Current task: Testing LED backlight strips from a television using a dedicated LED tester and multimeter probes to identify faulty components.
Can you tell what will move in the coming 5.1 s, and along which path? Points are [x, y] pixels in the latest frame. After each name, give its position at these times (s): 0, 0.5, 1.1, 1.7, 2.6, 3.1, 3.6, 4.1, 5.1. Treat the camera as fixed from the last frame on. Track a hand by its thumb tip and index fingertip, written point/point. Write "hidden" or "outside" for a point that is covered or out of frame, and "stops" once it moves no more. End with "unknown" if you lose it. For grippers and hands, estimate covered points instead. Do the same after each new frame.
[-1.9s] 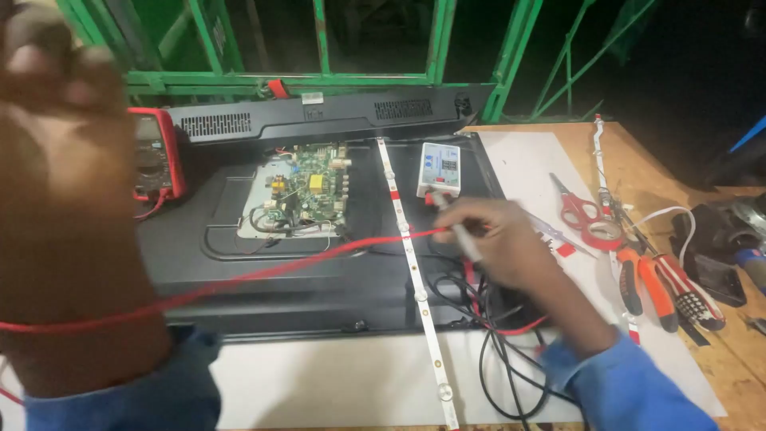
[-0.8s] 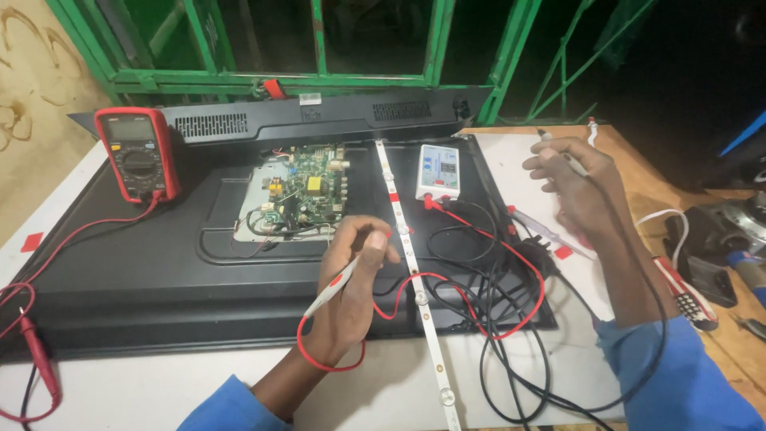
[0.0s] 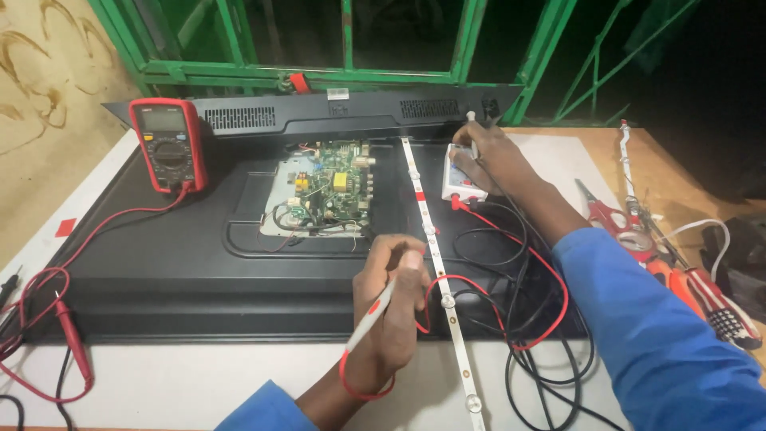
grey test probe with red tip and red lead: [376, 308] [386, 324] [384, 323] [386, 310] [408, 307] [418, 286] [418, 286] [419, 290] [418, 296]
grey test probe with black tip and black lead: [473, 134] [473, 135] [473, 133] [504, 132] [513, 301] [492, 292] stops
left hand: [412, 255]/[427, 254] [426, 280]/[446, 288] [420, 274]/[439, 282] [419, 271]/[425, 264] [440, 274]/[438, 258] [439, 265]/[437, 255] [440, 266]/[437, 258] [440, 268]/[438, 261] [439, 272]/[437, 263]
right hand: [452, 152]/[458, 145] [452, 153]/[456, 144] [451, 152]/[458, 146] [487, 123]/[486, 100] [469, 283]/[465, 267] [467, 280]/[463, 272] [466, 283]/[463, 273] [467, 286]/[464, 276] [465, 284]/[467, 282]

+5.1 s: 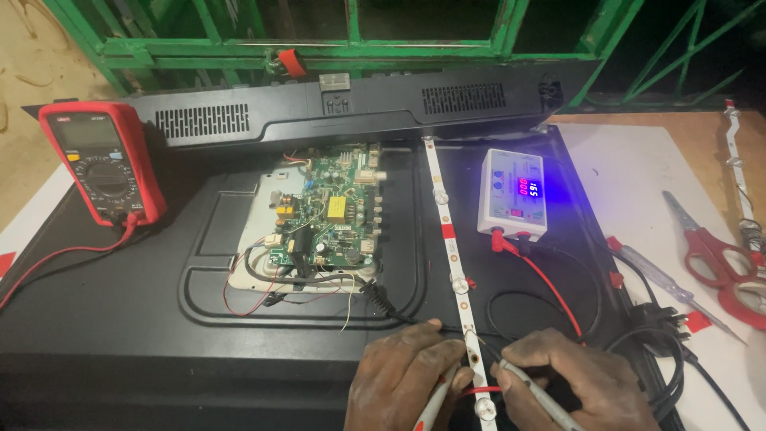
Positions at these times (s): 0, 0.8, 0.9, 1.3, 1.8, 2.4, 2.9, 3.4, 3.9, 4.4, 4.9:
grey test probe with red tip and red lead: [434, 405] [431, 413] [431, 414] [431, 412] [431, 411] outside outside outside outside [685, 427] [586, 420]
grey test probe with black tip and black lead: [541, 395] [544, 400] [544, 401] [546, 401] [550, 402] [630, 404] outside outside outside outside outside
left hand: [466, 366]/[464, 349] [467, 372]/[466, 350] [467, 372]/[466, 350] [468, 374]/[464, 349] [473, 368]/[464, 348] [494, 419]/[463, 407] outside/[481, 416] [487, 419]/[511, 389] [478, 425]/[472, 393] [480, 408]/[476, 387] [480, 406]/[476, 365]
right hand: [504, 376]/[507, 373] [502, 373]/[509, 377] [502, 375]/[508, 374] [501, 374]/[508, 373] [500, 376]/[506, 372] [542, 369]/[554, 346] outside/[469, 391] outside/[492, 423] outside/[492, 405] [596, 365]/[566, 344] [514, 379]/[509, 362]

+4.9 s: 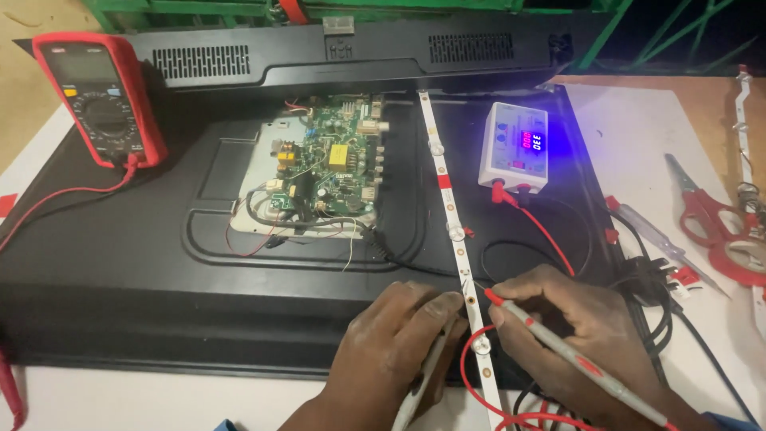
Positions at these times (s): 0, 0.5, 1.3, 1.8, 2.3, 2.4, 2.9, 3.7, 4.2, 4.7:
grey test probe with red tip and red lead: [563, 350] [559, 350] [558, 352] [554, 353] [555, 351] [555, 351] [556, 350] [555, 348] [561, 351] [533, 358]
grey test probe with black tip and black lead: [423, 377] [423, 371] [422, 369] [423, 368] [422, 370] [423, 369] [424, 369] [426, 368] [418, 373] [411, 364]
left hand: [464, 332]/[463, 296] [460, 318]/[461, 295] [461, 312]/[460, 293] [461, 309]/[460, 296] [460, 309]/[460, 293] [460, 310]/[460, 293] [460, 311]/[460, 292] [462, 309]/[460, 290] [457, 309]/[456, 292] [456, 305]/[450, 287]
right hand: [498, 315]/[495, 301] [496, 317]/[493, 301] [495, 315]/[491, 304] [492, 317]/[485, 304] [494, 316]/[492, 303] [493, 315]/[491, 305] [492, 313]/[491, 309] [489, 311]/[490, 314] [493, 309]/[489, 302] [467, 323]/[482, 302]

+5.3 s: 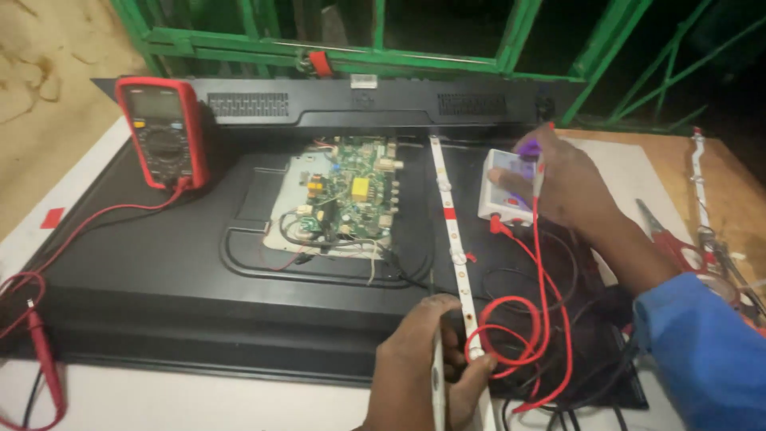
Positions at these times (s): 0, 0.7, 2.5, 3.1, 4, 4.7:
white LED backlight strip with red tape: [466, 299] [464, 299] [493, 285] [497, 335] [501, 337] [478, 310]
grey test probe with red tip and red lead: [541, 168] [538, 159] [564, 296] [598, 330] [592, 327] [568, 325]
grey test probe with black tip and black lead: [438, 374] [442, 374] hidden [427, 381] [437, 375] [426, 360]
left hand: [489, 358]/[473, 311] [488, 367]/[471, 312] [527, 386]/[527, 386] [510, 381]/[476, 365] [475, 378]/[484, 363] [507, 359]/[464, 318]
right hand: [496, 175]/[523, 154] [498, 178]/[513, 152] [502, 288]/[492, 320] [487, 304]/[531, 353] [506, 314]/[482, 339] [488, 297]/[503, 341]

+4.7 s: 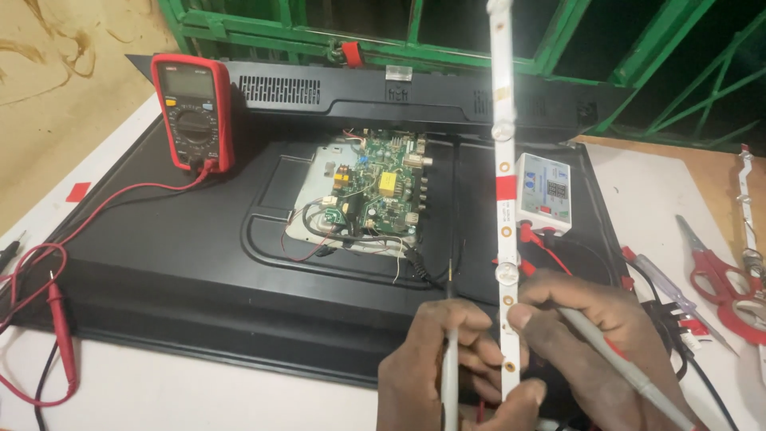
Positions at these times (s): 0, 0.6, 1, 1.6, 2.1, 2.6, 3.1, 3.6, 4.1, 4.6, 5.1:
white LED backlight strip with red tape: [509, 323] [511, 324] [507, 322] [505, 322] [501, 315] [514, 314] [540, 297] [539, 308] [688, 171] [632, 213] [722, 157]
grey test probe with red tip and red lead: [604, 347] [619, 340] [614, 342] [607, 339] [588, 339] [560, 334] [592, 360] [585, 349] outside outside [677, 228]
grey test probe with black tip and black lead: [450, 371] [453, 380] [453, 374] [452, 377] [459, 378] [441, 415] outside outside hidden hidden hidden
left hand: [540, 379]/[493, 331] [526, 383]/[504, 343] [522, 365]/[502, 341] [516, 362]/[505, 344] [507, 368]/[496, 341] [494, 383]/[505, 343] [438, 382]/[405, 327] [429, 420]/[418, 373] outside outside outside
right hand: [517, 310]/[530, 357] [521, 300]/[518, 349] [509, 303]/[508, 340] [507, 306]/[510, 345] [493, 315]/[510, 318] [506, 305]/[500, 261] [543, 331]/[521, 282] [552, 335]/[527, 293] [676, 176]/[669, 114] [724, 1]/[723, 26] [719, 8]/[705, 23]

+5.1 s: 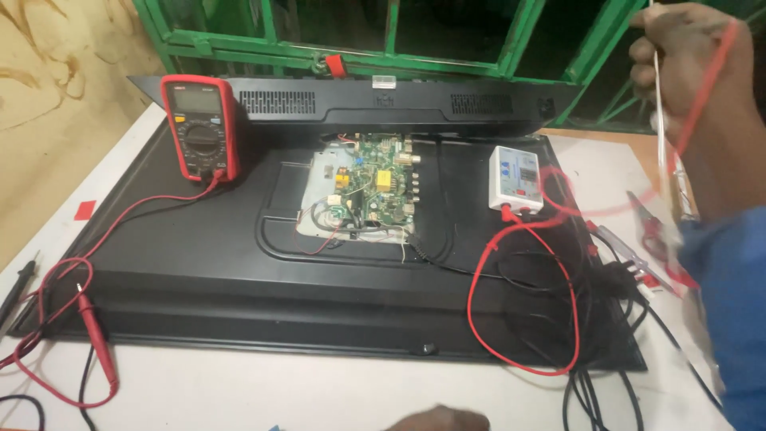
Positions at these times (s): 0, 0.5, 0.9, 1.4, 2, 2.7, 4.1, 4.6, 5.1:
white LED backlight strip with red tape: [662, 132] [545, 253] [553, 272] [558, 266] [514, 269] stops
grey test probe with red tip and red lead: [632, 186] [585, 271] [590, 284] [635, 210] [529, 149] [522, 151] [576, 301] [569, 301] [566, 304]
grey test probe with black tip and black lead: hidden [443, 397] [419, 341] [442, 340] [434, 325] stops
left hand: outside [477, 371]/[475, 345] [456, 303]/[455, 286] [471, 302]/[468, 289] [467, 298]/[463, 283] stops
right hand: [648, 14]/[639, 26] [555, 268]/[530, 250] [597, 287]/[542, 267] [589, 179]/[585, 168] [503, 148]/[507, 140] [500, 149]/[497, 142] [518, 286]/[514, 279] [512, 287]/[511, 284] [508, 292]/[510, 286]

